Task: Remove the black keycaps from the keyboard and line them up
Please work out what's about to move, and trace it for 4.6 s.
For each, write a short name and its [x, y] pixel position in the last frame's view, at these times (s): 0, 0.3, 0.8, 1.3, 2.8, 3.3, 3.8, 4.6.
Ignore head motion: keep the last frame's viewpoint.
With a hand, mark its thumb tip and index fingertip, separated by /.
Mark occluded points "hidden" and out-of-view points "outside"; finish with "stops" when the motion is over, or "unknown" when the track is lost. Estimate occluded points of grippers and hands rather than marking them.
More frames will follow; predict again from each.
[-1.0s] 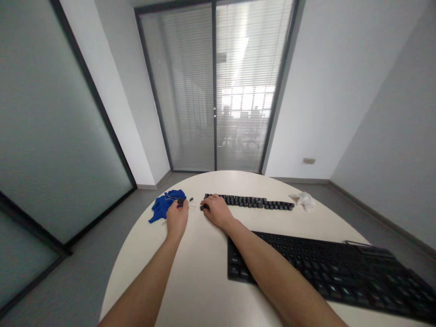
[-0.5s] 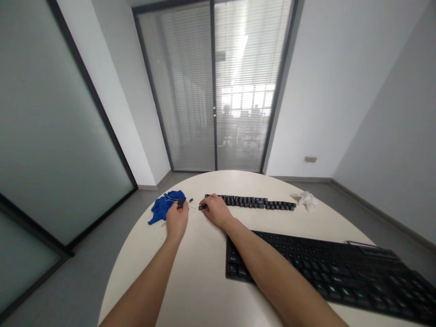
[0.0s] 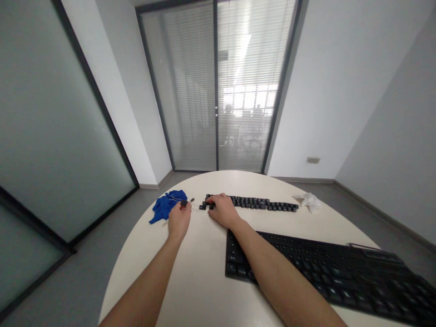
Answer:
wire keycap puller with black handle: [183, 203] [185, 203] [185, 203] [189, 205] [191, 206] [192, 207] [191, 206] [239, 234]
black keyboard: [327, 272] [327, 272] [327, 272] [327, 272] [327, 272] [327, 272] [327, 272] [338, 280]
left hand: [190, 203]/[189, 206] [191, 203]/[192, 206] [192, 203]/[192, 206] [196, 205]/[195, 208] [198, 206]/[197, 210] [198, 206]/[197, 209] [198, 205]/[197, 209] [247, 241]/[249, 245]
right hand: [211, 210]/[207, 202] [211, 209]/[208, 204] [209, 209]/[208, 210] [210, 211]/[206, 209] [212, 210]/[207, 206] [212, 208]/[206, 204] [212, 208]/[206, 204] [258, 233]/[256, 233]

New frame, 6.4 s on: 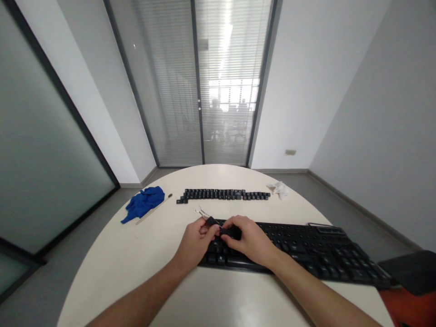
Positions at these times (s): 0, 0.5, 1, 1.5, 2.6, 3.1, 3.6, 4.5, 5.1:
wire keycap puller with black handle: [211, 222] [213, 225] [212, 226] [212, 224] [210, 230] [215, 241] [212, 233] [213, 229] [212, 227]
left hand: [218, 226]/[217, 228] [221, 229]/[221, 229] [219, 230]/[224, 230] [219, 228]/[222, 228] [218, 230]/[222, 232] [224, 241]/[228, 240] [219, 232]/[223, 232] stops
right hand: [225, 237]/[223, 230] [226, 239]/[223, 233] [229, 244]/[221, 238] [226, 238]/[219, 231] [224, 235]/[225, 227] [229, 223]/[222, 222] [227, 234]/[220, 224] [223, 239]/[226, 228] [224, 236]/[226, 227]

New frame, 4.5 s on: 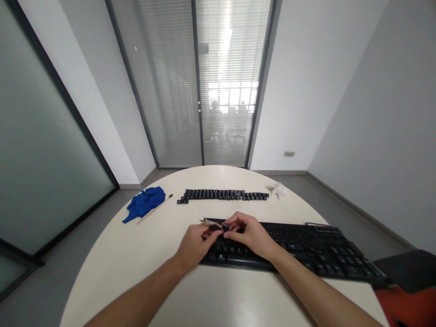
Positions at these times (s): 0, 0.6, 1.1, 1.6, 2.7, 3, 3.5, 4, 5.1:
wire keycap puller with black handle: [213, 227] [213, 226] [212, 224] [212, 226] [211, 236] [210, 237] [210, 236] [212, 239] [215, 253]
black keycap: [225, 228] [226, 227] [225, 226] [225, 227] [226, 225] [227, 222] [228, 222] [232, 222] [194, 203]
left hand: [220, 231]/[225, 230] [219, 228]/[223, 228] [217, 227]/[220, 226] [218, 228]/[221, 227] [217, 238]/[223, 236] [217, 238]/[222, 236] [217, 236]/[222, 234] [218, 240]/[223, 238] [212, 256]/[216, 253]
right hand: [224, 236]/[226, 226] [225, 234]/[226, 225] [224, 232]/[222, 222] [225, 233]/[227, 224] [225, 230]/[224, 223] [226, 226]/[224, 220] [231, 219]/[223, 220] [231, 219]/[227, 222] [195, 202]/[194, 201]

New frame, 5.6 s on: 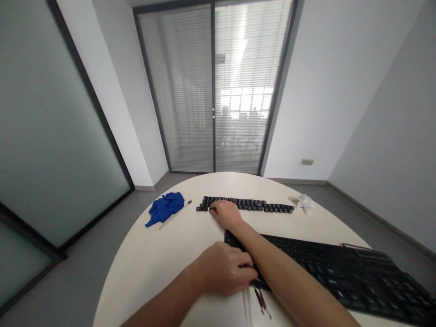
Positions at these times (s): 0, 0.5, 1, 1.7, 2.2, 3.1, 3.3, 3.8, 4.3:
wire keycap puller with black handle: [254, 282] [254, 282] [240, 255] [242, 240] [245, 245] [236, 231] [239, 234] [243, 238] [242, 238]
left hand: [249, 280]/[253, 279] [249, 281]/[253, 278] [246, 259]/[249, 258] [248, 245]/[248, 249] [248, 248]/[244, 253] [244, 237]/[239, 244] [245, 239]/[241, 246] [247, 242]/[249, 245] [248, 243]/[251, 246]
right hand: [213, 209]/[211, 209] [212, 210]/[210, 207] [234, 212]/[232, 207] [272, 273]/[260, 254] [260, 265]/[252, 252] [259, 266]/[251, 254] [254, 262]/[249, 252] [251, 253]/[249, 247] [253, 258]/[248, 250]

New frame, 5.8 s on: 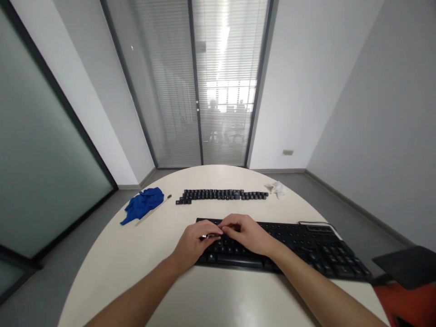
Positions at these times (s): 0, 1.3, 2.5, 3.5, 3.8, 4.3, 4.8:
wire keycap puller with black handle: [212, 236] [204, 240] [197, 234] [198, 232] [201, 225] [213, 228] [209, 224]
black keyboard: [279, 248] [279, 248] [279, 248] [279, 248] [279, 248] [272, 248] [269, 247]
black keycap: [222, 228] [225, 217] [192, 201] stops
left hand: [220, 235]/[224, 235] [211, 241]/[216, 239] [201, 237]/[206, 235] [203, 235]/[206, 233] [206, 227]/[208, 227] [215, 233]/[211, 237] [212, 225]/[209, 233]
right hand: [223, 229]/[217, 231] [226, 221]/[222, 214] [194, 201]/[192, 201] [197, 201]/[197, 198] [223, 244]/[218, 222] [217, 261]/[214, 226] [215, 254]/[214, 225]

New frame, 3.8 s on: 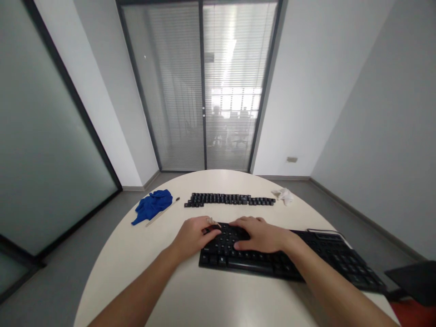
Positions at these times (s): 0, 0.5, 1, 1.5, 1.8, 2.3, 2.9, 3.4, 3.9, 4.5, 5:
wire keycap puller with black handle: [213, 228] [225, 231] [221, 227] [219, 227] [224, 235] [223, 231] [220, 230] [221, 234] [220, 240] [217, 229] [207, 221]
black keyboard: [289, 256] [283, 255] stops
left hand: [219, 230]/[219, 230] [227, 236]/[223, 240] [224, 228]/[221, 236] [222, 230]/[219, 240] [227, 239]/[226, 240] [225, 236]/[223, 242] [226, 235]/[227, 239] [227, 237]/[229, 238] [230, 243]/[233, 243] [222, 232]/[222, 233] [210, 223]/[208, 230]
right hand: [235, 248]/[228, 226] [230, 264]/[225, 229] [228, 258]/[224, 228] [229, 257]/[225, 231] [229, 256]/[225, 233] [234, 254]/[230, 241] [231, 248]/[229, 240] [233, 239]/[228, 236] [234, 234]/[229, 239] [236, 235]/[228, 232] [238, 233]/[229, 230]

